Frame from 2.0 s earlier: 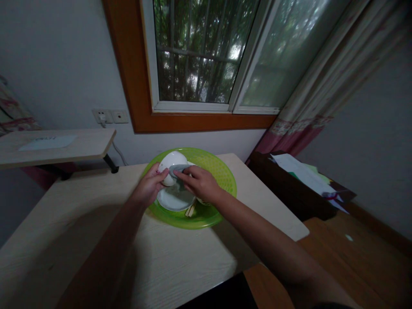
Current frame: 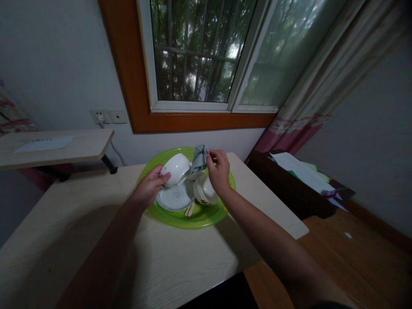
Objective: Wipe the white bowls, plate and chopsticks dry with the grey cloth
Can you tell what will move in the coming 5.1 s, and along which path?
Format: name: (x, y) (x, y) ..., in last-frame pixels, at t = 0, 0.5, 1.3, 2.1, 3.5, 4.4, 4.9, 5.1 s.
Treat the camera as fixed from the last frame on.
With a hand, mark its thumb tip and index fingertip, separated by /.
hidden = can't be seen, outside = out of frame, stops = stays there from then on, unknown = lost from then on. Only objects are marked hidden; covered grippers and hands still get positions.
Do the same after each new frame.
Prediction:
grey cloth: (198, 161) (184, 162) (189, 161) (197, 178) (197, 166) (184, 176) (179, 173) (183, 172)
left hand: (173, 174)/(171, 172) (174, 174)/(173, 170) (176, 179)/(172, 179) (175, 186)/(174, 187) (168, 167)/(168, 159) (169, 168)/(170, 159) (171, 170)/(170, 159) (167, 168)/(166, 158)
right hand: (208, 155)/(205, 154) (189, 168)/(184, 161) (194, 165)/(188, 159) (197, 160)/(192, 160) (198, 162)/(196, 154) (178, 196)/(175, 193) (176, 188)/(175, 177) (179, 183)/(182, 185)

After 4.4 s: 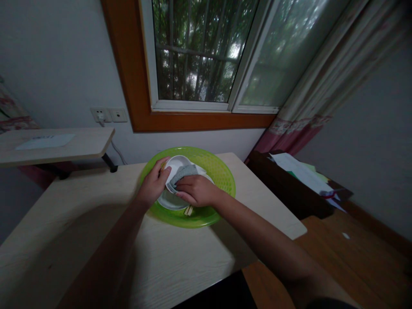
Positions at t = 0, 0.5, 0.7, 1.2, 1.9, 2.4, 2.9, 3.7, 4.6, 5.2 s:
small white bowl: (178, 173) (178, 175) (175, 174) (171, 180) (172, 194) (173, 192) (172, 191) (172, 198) stops
white patterned bowl: (200, 171) (200, 171) (200, 171) (200, 171) (200, 171) (188, 167) (188, 161) (177, 159) (172, 171) (176, 174)
grey cloth: (183, 175) (179, 172) (183, 171) (195, 172) (190, 173) (190, 173) (188, 168) (179, 175) (178, 164) (173, 177)
left hand: (169, 167)/(170, 158) (171, 169)/(170, 159) (167, 167)/(166, 157) (168, 174)/(166, 160) (169, 180)/(171, 178) (164, 182)/(167, 178) (159, 182)/(164, 176) (158, 164)/(161, 164) (162, 164)/(164, 162) (166, 166)/(168, 165)
right hand: (177, 195)/(175, 192) (176, 187)/(174, 177) (178, 183)/(182, 184) (199, 160)/(202, 166) (196, 173)/(195, 169) (195, 172)/(193, 167) (198, 170)/(194, 169) (189, 177)/(184, 180) (185, 176)/(178, 166) (173, 201)/(164, 180)

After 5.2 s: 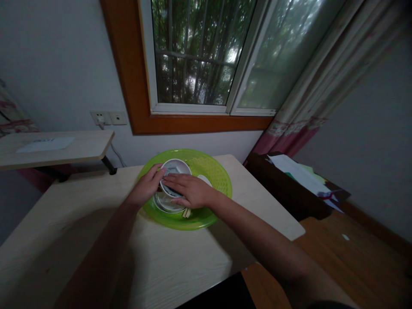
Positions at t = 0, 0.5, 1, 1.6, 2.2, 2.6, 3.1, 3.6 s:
right hand: (172, 203)/(163, 182) (171, 200)/(178, 188) (171, 210)/(163, 184) (173, 202)/(171, 189) (177, 195)/(170, 174) (178, 193)/(171, 187) (170, 204)/(166, 178) (172, 200)/(171, 186)

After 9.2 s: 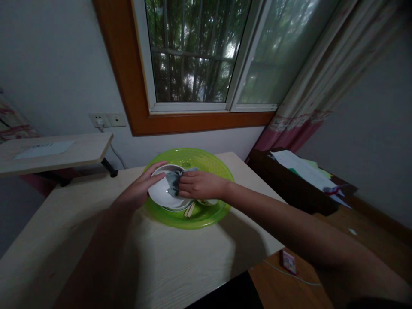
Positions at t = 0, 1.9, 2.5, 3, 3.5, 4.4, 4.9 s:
white patterned bowl: (168, 185) (168, 172) (169, 170) (170, 173) (169, 176) (168, 182) (167, 168)
grey cloth: (174, 181) (171, 165) (166, 186) (175, 169) (168, 178) (174, 174) (163, 183)
left hand: (166, 173)/(167, 163) (159, 163)/(159, 156) stops
right hand: (183, 194)/(184, 193) (181, 187)/(174, 177) (172, 206)/(160, 186) (178, 194)/(174, 181) (176, 200)/(166, 187) (180, 188)/(180, 187) (166, 204)/(157, 187)

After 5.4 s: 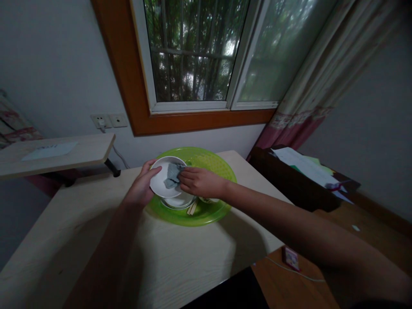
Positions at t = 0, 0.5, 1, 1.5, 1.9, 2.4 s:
right hand: (184, 187)/(185, 187) (181, 191)/(179, 186) (169, 200)/(167, 192) (172, 197)/(179, 193) (168, 186)/(167, 173) (170, 195)/(181, 191)

